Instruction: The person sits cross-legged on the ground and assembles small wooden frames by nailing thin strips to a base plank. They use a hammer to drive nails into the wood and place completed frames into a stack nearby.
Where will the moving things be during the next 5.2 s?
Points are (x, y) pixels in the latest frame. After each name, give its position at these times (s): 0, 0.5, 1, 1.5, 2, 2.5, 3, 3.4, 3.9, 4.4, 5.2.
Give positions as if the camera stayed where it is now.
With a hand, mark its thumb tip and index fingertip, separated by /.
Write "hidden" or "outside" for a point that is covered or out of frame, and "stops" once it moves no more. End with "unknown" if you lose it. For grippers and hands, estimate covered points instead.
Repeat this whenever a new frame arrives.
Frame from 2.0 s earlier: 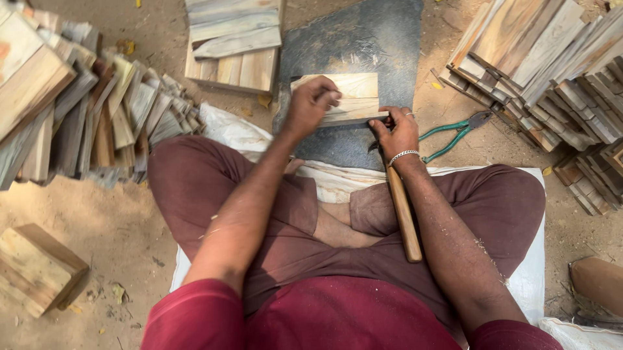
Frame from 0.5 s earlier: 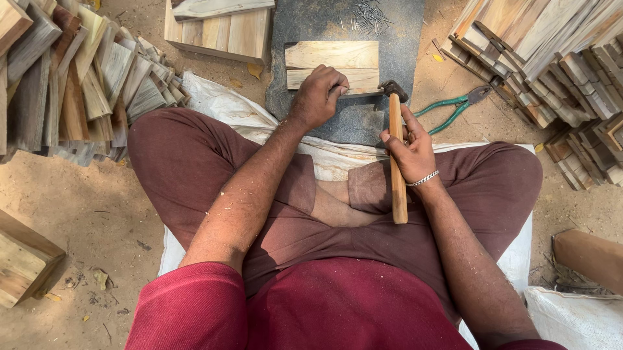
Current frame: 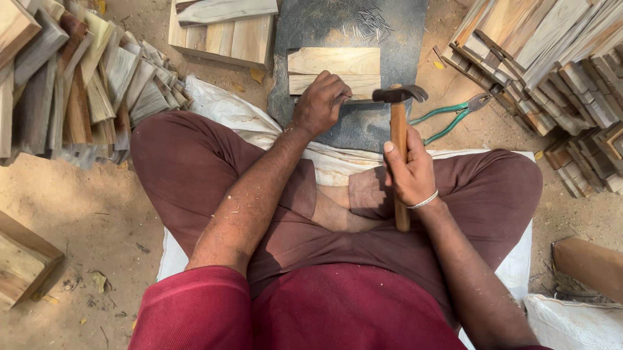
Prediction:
claw hammer with wooden handle: (399, 146) (393, 124) (380, 121) (388, 115) (393, 124) (373, 125) (369, 127) (382, 119) (386, 108) (395, 107) (423, 86)
pale grey wooden strip: (354, 101) (353, 96) (352, 98) (347, 98) (346, 96) (343, 121) (345, 122) (344, 120) (340, 121) (345, 123) (354, 128)
pale wooden strip with dark grain: (349, 86) (349, 86) (349, 86) (349, 86) (349, 86) (349, 86) (349, 86) (349, 86) (339, 97) (350, 101) (346, 101)
left hand: (345, 92)/(347, 93) (345, 96)/(346, 96) (345, 95)/(346, 91) (341, 96)/(341, 78) (338, 102)/(339, 88) (337, 123)/(335, 107) (337, 123)/(335, 109) (340, 135)/(336, 107) (319, 112)/(303, 79) (322, 114)/(312, 98) (343, 136)/(343, 111)
right hand: (392, 142)/(397, 120) (375, 133)/(385, 123) (374, 129)/(388, 129) (383, 133)/(391, 127) (371, 141)/(380, 137) (367, 134)/(383, 98) (362, 134)/(375, 98) (367, 126)/(383, 112) (371, 119)/(389, 105) (379, 121)/(398, 104) (413, 93)/(422, 89)

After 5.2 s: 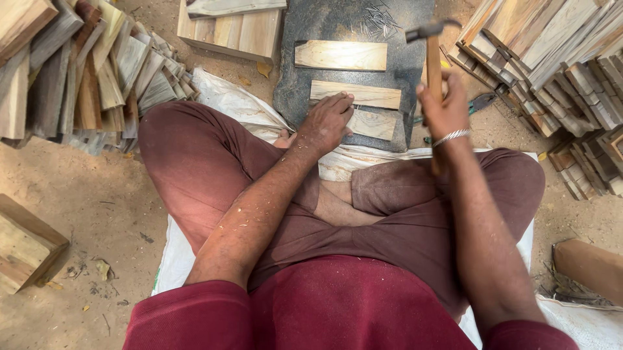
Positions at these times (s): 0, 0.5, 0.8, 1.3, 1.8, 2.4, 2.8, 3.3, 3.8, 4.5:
claw hammer with wooden handle: (434, 83) (462, 44) (419, 85) (419, 99) (393, 98) (397, 116) (407, 122) (401, 116) (520, 154) (405, 130)
pale grey wooden strip: (362, 123) (365, 128) (366, 130) (359, 92) (368, 79) (367, 88) (371, 88) (356, 111) (368, 104) (364, 107)
pale wooden strip with dark grain: (356, 94) (356, 99) (357, 100) (379, 87) (382, 70) (365, 84) (370, 83) (357, 91) (368, 96) (365, 100)
left hand: (351, 131)/(351, 107) (348, 135)/(349, 111) (347, 141)/(355, 107) (336, 87)/(341, 80) (326, 82)/(330, 74) (331, 95)/(340, 83) (333, 90)/(340, 80) (336, 125)/(341, 89) (331, 105)/(340, 100) (345, 38)/(343, 35)
right hand: (423, 89)/(433, 85) (449, 40)/(453, 31) (408, 112)/(416, 95) (401, 138)/(435, 102) (394, 138)/(398, 110) (405, 151)/(414, 123) (417, 146)/(438, 110) (391, 148)/(401, 111) (440, 164)/(495, 143) (397, 164)/(419, 126)

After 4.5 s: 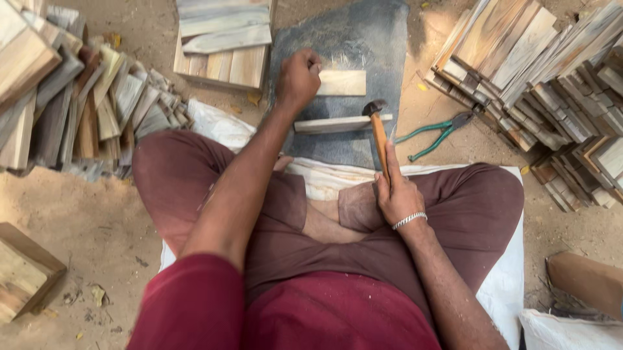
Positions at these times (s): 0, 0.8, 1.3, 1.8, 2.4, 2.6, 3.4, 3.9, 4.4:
claw hammer with wooden handle: (382, 146) (383, 141) (380, 142) (382, 142) (398, 155) (391, 149) (384, 142) (418, 126) (377, 148)
left hand: (320, 66)/(318, 63) (330, 84)/(332, 83) (341, 115)/(339, 115) (342, 116)/(341, 117) (341, 119)/(340, 119) (342, 116)/(341, 116) (338, 123)/(335, 106) (338, 129)/(334, 114) (338, 127)/(334, 111)
right hand: (378, 178)/(394, 142) (379, 176)/(395, 141) (377, 176)/(393, 140) (377, 172)/(396, 140) (386, 180)/(399, 181) (389, 176)/(403, 177) (386, 175)/(397, 175) (400, 163)/(407, 166) (384, 172)/(400, 169)

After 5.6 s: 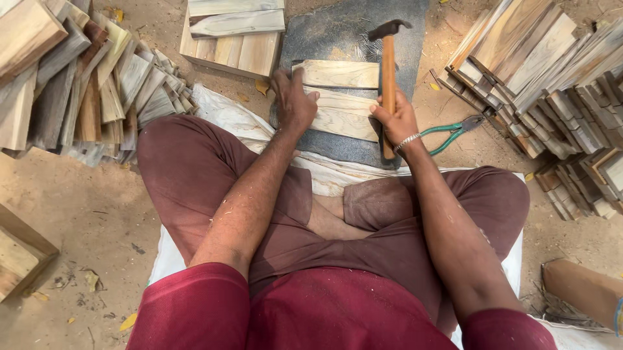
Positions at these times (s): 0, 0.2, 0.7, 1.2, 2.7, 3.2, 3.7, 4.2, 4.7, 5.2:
claw hammer with wooden handle: (388, 80) (388, 84) (388, 87) (404, 84) (432, 137) (554, 217) (576, 246) (453, 193) (499, 188) (474, 211)
pale grey wooden strip: (343, 123) (344, 135) (347, 138) (352, 144) (361, 148) (355, 145) (354, 144) (410, 142) (451, 124) (492, 106)
pale wooden strip with dark grain: (343, 102) (344, 114) (347, 116) (352, 124) (362, 137) (358, 139) (357, 139) (411, 131) (468, 133) (492, 77)
cream wooden strip with dark corner: (338, 74) (343, 88) (346, 90) (351, 96) (364, 129) (361, 133) (360, 133) (411, 119) (471, 127) (486, 41)
left hand: (318, 96)/(302, 73) (318, 109)/(308, 86) (320, 110)/(310, 91) (337, 136)/(331, 99) (315, 132)/(326, 123) (308, 131)/(321, 127) (309, 136)/(322, 127) (399, 127)/(399, 113) (448, 132)/(453, 123) (478, 56)/(467, 49)
right hand: (371, 107)/(379, 102) (374, 114)/(385, 109) (376, 120)/(391, 109) (390, 117)/(402, 113) (404, 142)/(411, 135) (414, 187)/(423, 182) (405, 198)/(420, 191) (433, 203)/(431, 202) (488, 201)/(483, 202) (468, 214)/(457, 216)

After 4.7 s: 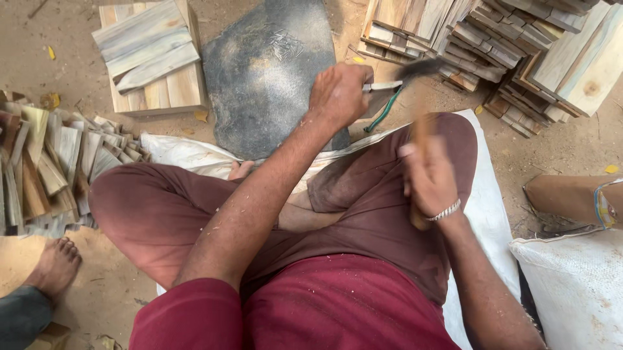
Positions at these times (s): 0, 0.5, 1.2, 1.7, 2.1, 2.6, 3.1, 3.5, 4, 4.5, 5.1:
claw hammer with wooden handle: (422, 131) (414, 161) (354, 158) (355, 177) stops
pale grey wooden strip: (359, 88) (391, 59) outside outside outside outside outside stops
pale wooden strip with dark grain: (382, 90) (380, 32) outside outside outside outside outside stops
cream wooden strip with dark corner: (381, 85) (359, 2) outside outside outside outside outside stops
grey wooden strip with tapered end: (158, 67) (158, 67) (158, 67) (158, 67) (158, 67) (158, 67) (171, 69) (168, 73) (265, 123) (269, 128) (269, 128)
grey and cream wooden strip: (150, 51) (150, 51) (150, 51) (150, 51) (150, 51) (150, 51) (160, 52) (163, 57) (268, 105) (271, 110) (273, 107)
blue-grey streaked wooden strip: (143, 35) (143, 35) (143, 35) (143, 35) (143, 35) (143, 35) (144, 37) (148, 41) (257, 89) (262, 96) (265, 93)
light grey wooden strip: (137, 20) (137, 20) (137, 20) (137, 20) (137, 20) (137, 20) (124, 23) (125, 24) (239, 74) (249, 84) (253, 80)
left hand: (364, 96)/(365, 87) (361, 18)/(350, 15) (245, 81)/(242, 77) (228, 97)/(221, 90) (237, 98)/(230, 90) (231, 98)/(223, 90) (158, 89)/(81, 43) (158, 84)/(91, 55) (249, 137)/(203, 100) (256, 146)/(220, 115) (235, 147)/(223, 132)
right hand: (412, 146)/(413, 149) (406, 164)/(400, 170) (357, 180)/(361, 149) (390, 1)/outside outside outside (219, 38)/outside (167, 56)/(163, 10) (276, 129)/(280, 78) (290, 131)/(292, 87) (300, 126)/(304, 98)

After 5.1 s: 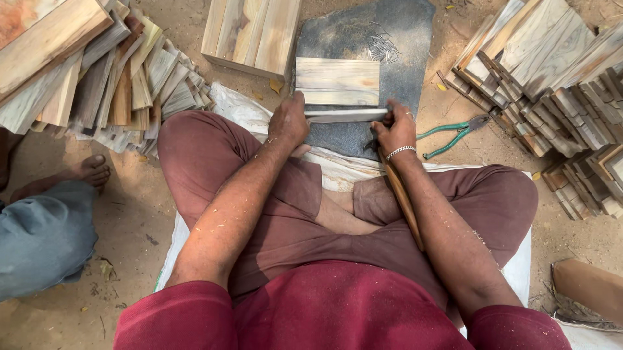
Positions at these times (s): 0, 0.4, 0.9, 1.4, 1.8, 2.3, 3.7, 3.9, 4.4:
claw hammer with wooden handle: (401, 197) (401, 197) (407, 194) (432, 154) (421, 144) (400, 144) (385, 139) (393, 134) (412, 127)
grey wooden strip with tapered end: (345, 115) (353, 119) (370, 108) (370, 108) (361, 114) (360, 111) (350, 113) (351, 117) (353, 111)
left hand: (305, 121)/(299, 102) (329, 106)/(316, 93) (375, 29)/(370, 25) (354, 71)/(356, 66) (350, 111)/(352, 110) (349, 109)/(348, 109) (346, 118)/(346, 108) (333, 114)/(339, 113) (335, 114)/(340, 113)
right hand: (372, 125)/(388, 100) (378, 130)/(395, 106) (395, 186)/(405, 148) (423, 156)/(418, 150) (411, 154)/(411, 147) (392, 156)/(396, 150) (380, 157)/(395, 160) (391, 155)/(402, 158) (393, 151)/(402, 154)

